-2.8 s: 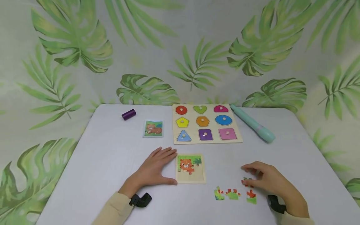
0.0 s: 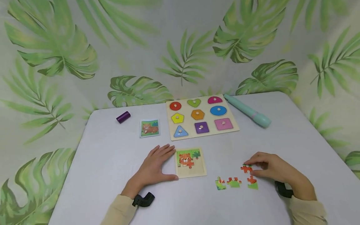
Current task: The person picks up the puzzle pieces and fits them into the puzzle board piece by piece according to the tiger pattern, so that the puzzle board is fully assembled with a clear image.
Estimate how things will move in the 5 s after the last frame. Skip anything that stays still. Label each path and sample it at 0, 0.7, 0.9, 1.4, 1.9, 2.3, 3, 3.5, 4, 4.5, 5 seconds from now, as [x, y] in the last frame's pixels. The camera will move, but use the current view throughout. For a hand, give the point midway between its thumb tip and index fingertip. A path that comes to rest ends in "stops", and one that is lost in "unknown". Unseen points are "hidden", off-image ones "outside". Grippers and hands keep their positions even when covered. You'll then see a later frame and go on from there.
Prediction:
orange tiger back puzzle piece: [247, 169] [247, 168] [248, 169] [247, 166] [246, 164] [245, 164] [237, 163] [231, 160] [228, 158] [224, 156] [214, 155]
right hand: [249, 169] [249, 167] [250, 167] [249, 165] [247, 164] [246, 163] [240, 163] [233, 160] [230, 158] [226, 157] [217, 156]

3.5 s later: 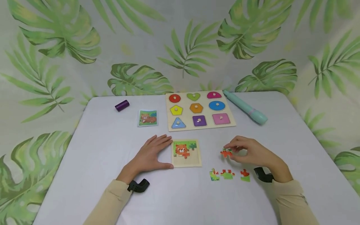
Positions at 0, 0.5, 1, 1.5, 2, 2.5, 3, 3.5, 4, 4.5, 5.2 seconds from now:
orange tiger back puzzle piece: [227, 153] [224, 151] [220, 149] [210, 148] [204, 148] [199, 147] [196, 149] [193, 151] stops
right hand: [229, 153] [226, 152] [221, 150] [213, 149] [206, 148] [202, 148] [198, 149] [195, 152] [195, 153] [195, 153] [198, 154]

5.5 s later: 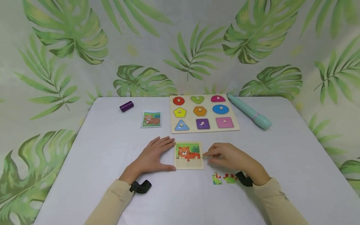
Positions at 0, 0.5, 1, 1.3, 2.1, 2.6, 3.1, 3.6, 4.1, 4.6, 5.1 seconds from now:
green leafy corner puzzle piece: [217, 179] [217, 179] [217, 179] [217, 179] [217, 179] [215, 177] [214, 174] [214, 173] [214, 173] [214, 172] [211, 169]
right hand: [208, 159] [214, 164] [216, 169] [216, 172] [216, 175] [215, 175] [215, 174] [215, 173] [214, 173] [214, 172] [212, 169]

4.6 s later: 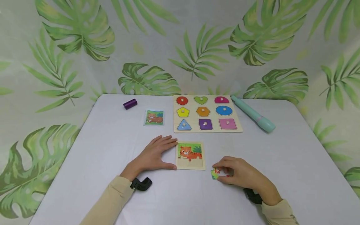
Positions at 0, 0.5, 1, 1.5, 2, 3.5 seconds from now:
green leafy corner puzzle piece: [215, 173] [213, 170] [210, 166] [205, 163] [198, 161] [187, 161]
right hand: [216, 173] [214, 170] [212, 166] [208, 163] [201, 160] [190, 160]

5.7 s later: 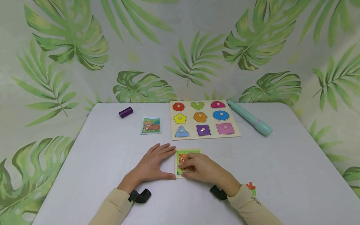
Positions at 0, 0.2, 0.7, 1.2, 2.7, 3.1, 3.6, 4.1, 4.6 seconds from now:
right hand: [183, 171] [183, 171] [183, 171] [189, 167] [218, 165] [225, 172] [228, 175] [230, 179] [231, 182]

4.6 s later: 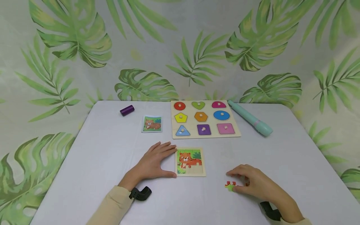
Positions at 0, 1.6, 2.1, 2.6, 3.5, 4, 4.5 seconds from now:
grass and tiger paws puzzle piece: [231, 186] [231, 183] [229, 179] [223, 175] [217, 171] [213, 169] [206, 167]
right hand: [231, 181] [231, 183] [229, 179] [223, 175] [217, 171] [213, 168] [207, 167]

